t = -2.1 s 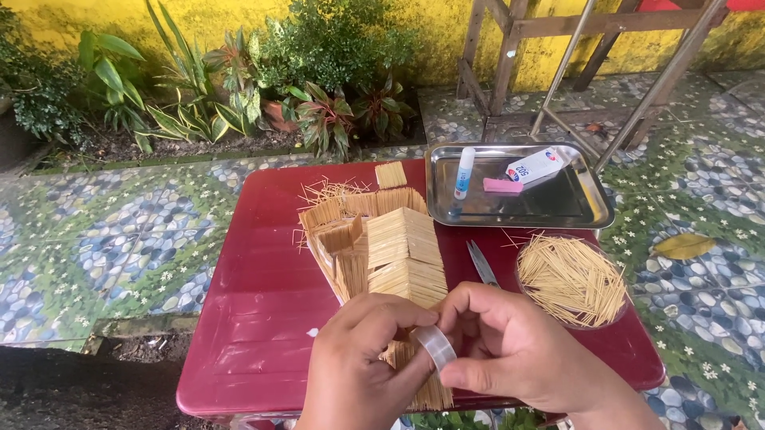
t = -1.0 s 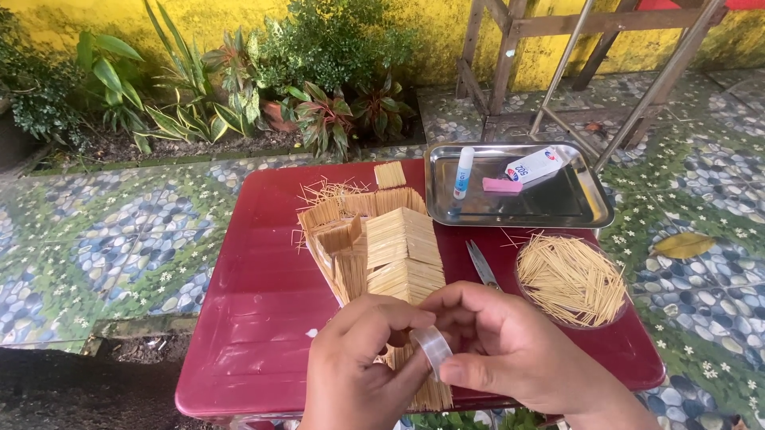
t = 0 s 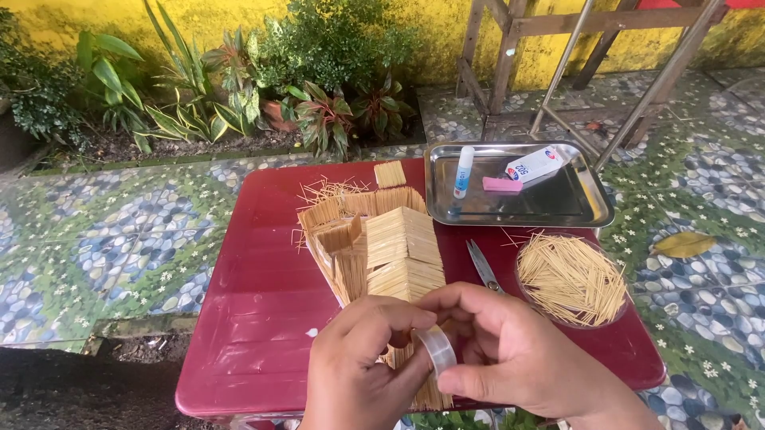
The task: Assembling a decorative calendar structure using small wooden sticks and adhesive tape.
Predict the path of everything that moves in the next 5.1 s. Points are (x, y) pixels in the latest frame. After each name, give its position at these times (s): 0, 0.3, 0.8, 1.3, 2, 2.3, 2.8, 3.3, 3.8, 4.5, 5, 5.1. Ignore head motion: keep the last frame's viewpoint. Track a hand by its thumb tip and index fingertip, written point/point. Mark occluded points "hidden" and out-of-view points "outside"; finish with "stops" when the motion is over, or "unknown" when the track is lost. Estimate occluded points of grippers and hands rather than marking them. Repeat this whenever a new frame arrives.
roll of clear adhesive tape: (436, 350) (439, 350) (436, 350) (437, 350) (448, 319) (451, 324) (431, 340) (433, 334) (435, 320) (422, 329) (431, 330) (429, 329)
left hand: (434, 336)/(429, 326) (430, 337)/(429, 324) (433, 336)/(429, 325) (434, 337)/(429, 322) (452, 348)/(440, 327) (443, 341)/(443, 327) (416, 322)/(429, 314) (427, 324)/(429, 305) (440, 336)/(422, 287) (421, 324)/(414, 286) (428, 329)/(421, 301) (428, 327)/(420, 299)
right hand: (436, 375)/(411, 316) (438, 382)/(412, 306) (448, 364)/(412, 304) (439, 374)/(414, 314) (453, 347)/(440, 293) (450, 323)/(449, 302) (423, 375)/(415, 307) (431, 362)/(430, 314) (436, 342)/(424, 289) (422, 357)/(425, 304) (424, 366)/(448, 316) (424, 364)/(450, 317)

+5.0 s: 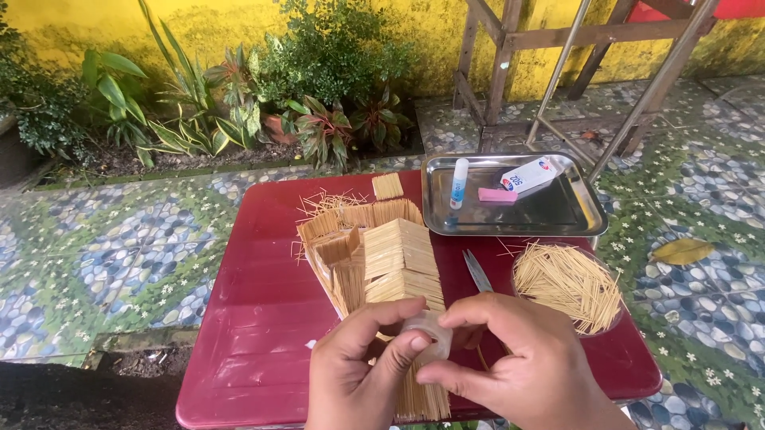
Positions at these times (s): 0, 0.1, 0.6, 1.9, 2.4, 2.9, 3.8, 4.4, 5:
left hand: (424, 336)/(417, 309) (424, 335)/(417, 308) (431, 339)/(421, 312) (431, 339)/(422, 315) (428, 337)/(419, 312) (456, 363)/(432, 293) (398, 318)/(420, 301) stops
right hand: (421, 373)/(443, 323) (420, 371)/(445, 324) (423, 373)/(449, 329) (422, 377)/(445, 329) (423, 374)/(453, 338) (431, 366)/(445, 327) (422, 366)/(425, 307) (422, 369)/(439, 324) (425, 359)/(436, 311)

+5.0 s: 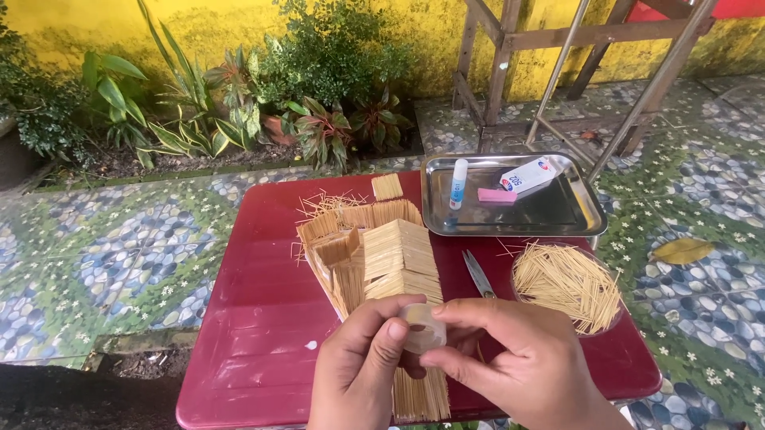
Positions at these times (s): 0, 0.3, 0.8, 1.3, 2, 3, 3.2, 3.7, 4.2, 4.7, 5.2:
roll of clear adhesive tape: (422, 328) (426, 327) (428, 327) (424, 330) (429, 336) (427, 339) (427, 327) (437, 333) (424, 331) (425, 338) (426, 337)
left hand: (401, 320)/(421, 304) (409, 325)/(426, 308) (434, 343)/(430, 320) (450, 362)/(410, 301) (421, 332)/(414, 314) (422, 331)/(417, 318) (424, 335)/(412, 317) (444, 352)/(420, 335) (416, 329)/(412, 305) (421, 332)/(416, 311) (421, 332)/(416, 312)
right hand: (425, 361)/(436, 313) (432, 348)/(425, 306) (440, 328)/(437, 312) (431, 370)/(415, 302) (424, 369)/(441, 321) (423, 370)/(452, 345) (429, 348)/(444, 320) (451, 324)/(430, 308) (422, 368)/(425, 310) (419, 372)/(438, 339) (420, 370)/(435, 331)

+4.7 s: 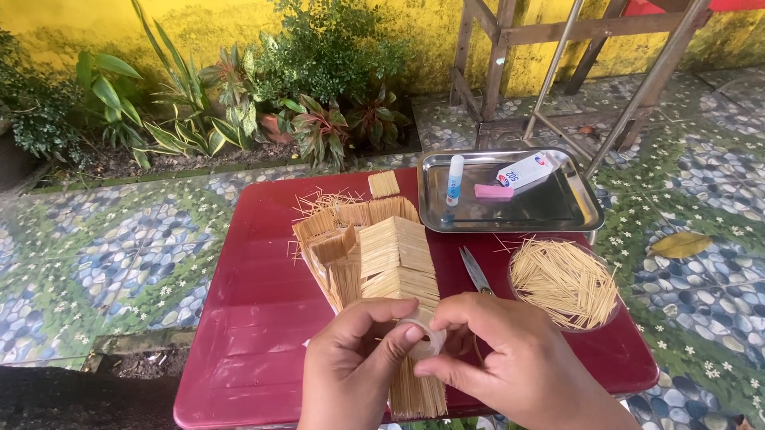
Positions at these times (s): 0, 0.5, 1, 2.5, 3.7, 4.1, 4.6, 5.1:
right hand: (416, 370)/(434, 336) (417, 368)/(431, 328) (417, 364)/(447, 351) (423, 359)/(430, 305) (424, 346)/(425, 315) (425, 345)/(423, 317) (419, 354)/(422, 313) (420, 355)/(427, 309)

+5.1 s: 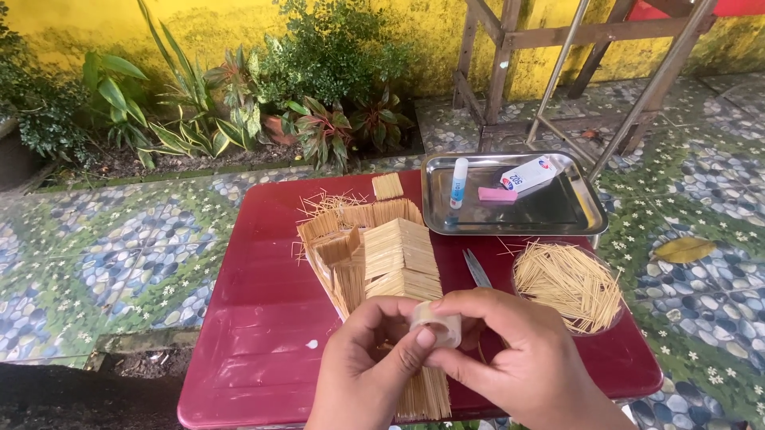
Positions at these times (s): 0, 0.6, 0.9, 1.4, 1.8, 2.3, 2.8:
roll of clear adhesive tape: (436, 326) (440, 331) (440, 331) (437, 326) (432, 328) (429, 338) (424, 339)
left hand: (433, 333)/(427, 315) (436, 335)/(427, 321) (437, 334)/(427, 324) (443, 343)/(420, 331) (440, 348)/(417, 336) (426, 336)/(424, 311) (418, 331)/(420, 313)
right hand: (425, 356)/(433, 310) (426, 360)/(428, 315) (426, 359)/(431, 314) (428, 349)/(425, 298) (421, 355)/(415, 305) (418, 368)/(430, 336) (415, 370)/(452, 360)

